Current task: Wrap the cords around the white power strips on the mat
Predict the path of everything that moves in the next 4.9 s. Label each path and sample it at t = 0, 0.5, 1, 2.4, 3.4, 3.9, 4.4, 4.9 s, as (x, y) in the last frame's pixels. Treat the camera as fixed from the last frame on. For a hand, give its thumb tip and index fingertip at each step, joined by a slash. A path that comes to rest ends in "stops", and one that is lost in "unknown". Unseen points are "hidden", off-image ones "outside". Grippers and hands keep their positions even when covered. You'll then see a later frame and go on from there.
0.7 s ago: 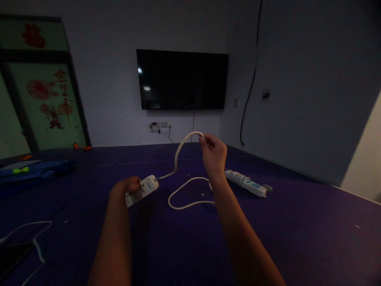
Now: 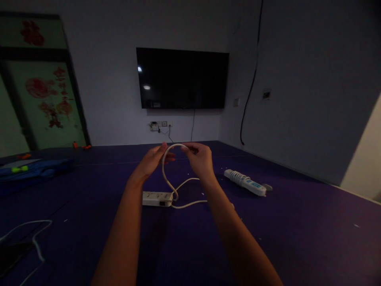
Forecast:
white power strip with cream cord: (151, 199) (150, 203) (144, 198) (146, 213) (149, 203) (148, 202) (151, 204) (147, 204)
left hand: (169, 147)/(174, 150) (165, 143)/(166, 151) (125, 130)/(130, 139) (162, 144)/(170, 161) (154, 143)/(146, 147) (141, 141)/(136, 149) (149, 143)/(149, 148) (164, 146)/(170, 148)
right hand: (182, 147)/(180, 146) (174, 156)/(173, 139) (190, 181)/(184, 161) (213, 137)/(214, 132) (177, 195)/(171, 189) (180, 191)/(177, 193) (177, 158)/(173, 162) (178, 151)/(171, 155)

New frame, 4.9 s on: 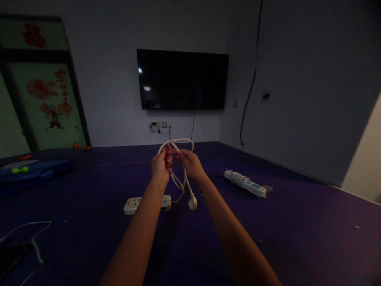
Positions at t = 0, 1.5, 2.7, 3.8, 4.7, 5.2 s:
white power strip with cream cord: (147, 205) (148, 205) (162, 205) (166, 203) stops
left hand: (165, 147)/(170, 149) (148, 140)/(149, 141) (100, 152)/(101, 155) (117, 147)/(118, 152) (164, 183)/(162, 174) (162, 166)/(161, 166)
right hand: (178, 152)/(171, 156) (155, 175)/(157, 176) (169, 176)/(172, 180) (177, 177)/(176, 174) (182, 154)/(177, 164) (184, 153)/(182, 152)

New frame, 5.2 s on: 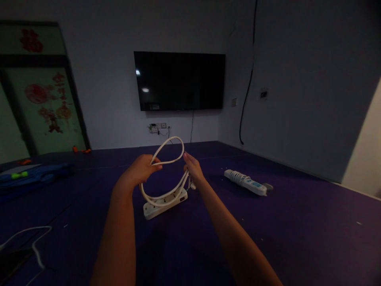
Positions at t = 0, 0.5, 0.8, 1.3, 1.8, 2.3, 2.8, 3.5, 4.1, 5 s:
left hand: (162, 167)/(161, 168) (160, 170)/(158, 170) (160, 166)/(154, 146) (162, 162)/(159, 164) (157, 161)/(156, 159) (163, 162)/(162, 160) (159, 159)/(157, 165) (165, 171)/(162, 161) (157, 162)/(156, 164) (159, 167)/(156, 170)
right hand: (183, 154)/(182, 153) (182, 155)/(176, 157) (181, 155)/(177, 160) (183, 153)/(179, 160) (182, 153)/(177, 160) (182, 153)/(178, 161) (179, 158)/(178, 154) (178, 160)/(180, 163) (177, 161)/(178, 161) (179, 158)/(176, 161)

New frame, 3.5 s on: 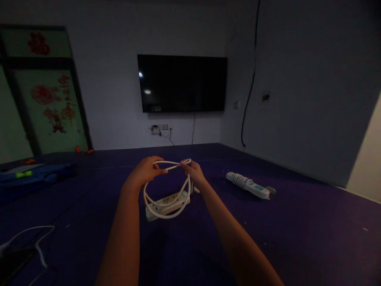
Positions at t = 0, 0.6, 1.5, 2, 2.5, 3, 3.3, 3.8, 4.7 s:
white power strip with cream cord: (168, 206) (168, 206) (169, 206) (168, 206) (168, 206) (168, 207) (168, 206) (166, 205) (155, 213)
left hand: (167, 172)/(164, 162) (159, 163)/(158, 165) (161, 168)/(158, 171) (179, 168)/(171, 176) (193, 170)/(176, 176) (191, 164)/(175, 173) (184, 154)/(173, 169) (188, 159)/(182, 172) (186, 171)/(189, 175)
right hand: (180, 162)/(181, 164) (179, 163)/(180, 163) (181, 160)/(178, 162) (183, 160)/(177, 159) (184, 160)/(180, 154) (189, 156)/(181, 157) (206, 155)/(187, 155) (201, 153)/(192, 151) (191, 152)/(186, 150)

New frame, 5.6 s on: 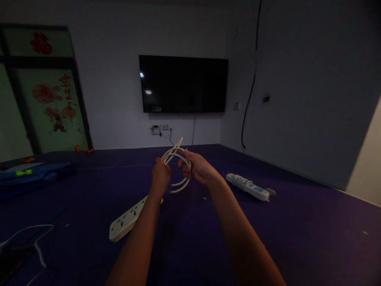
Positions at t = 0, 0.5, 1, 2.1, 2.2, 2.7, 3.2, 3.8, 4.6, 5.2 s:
white power strip with cream cord: (133, 218) (132, 217) (134, 214) (139, 209) (139, 210) (140, 211) (140, 210) (140, 211) (140, 215) (142, 216)
left hand: (166, 166)/(166, 162) (174, 164)/(171, 163) (173, 158)/(171, 148) (176, 170)/(181, 157) (176, 168)/(180, 155) (176, 163)/(178, 150) (177, 162)/(176, 149) (175, 160)/(174, 144) (176, 158)/(178, 147) (169, 150)/(173, 142)
right hand: (184, 149)/(175, 152) (192, 150)/(182, 152) (187, 153)/(178, 158) (187, 156)/(186, 156) (189, 155)/(187, 153) (193, 150)/(187, 141) (189, 152)/(185, 148) (189, 152)/(185, 150) (186, 154)/(183, 157) (185, 154)/(182, 156)

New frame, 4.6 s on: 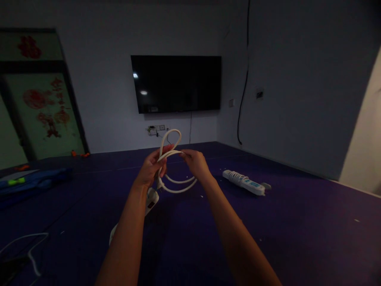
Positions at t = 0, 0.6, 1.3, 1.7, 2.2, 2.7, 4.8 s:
white power strip with cream cord: (135, 217) (136, 219) (124, 225) (123, 226) (123, 229) (123, 231) (148, 225)
left hand: (168, 158)/(171, 147) (161, 150)/(166, 142) (165, 163)/(165, 147) (165, 163)/(165, 149) (170, 166)/(173, 149) (181, 167)/(176, 154) (189, 177)/(179, 150)
right hand: (180, 153)/(178, 156) (179, 153)/(176, 156) (179, 155)/(178, 154) (183, 153)/(180, 146) (184, 161)/(183, 147) (186, 158)/(183, 149) (174, 158)/(176, 160)

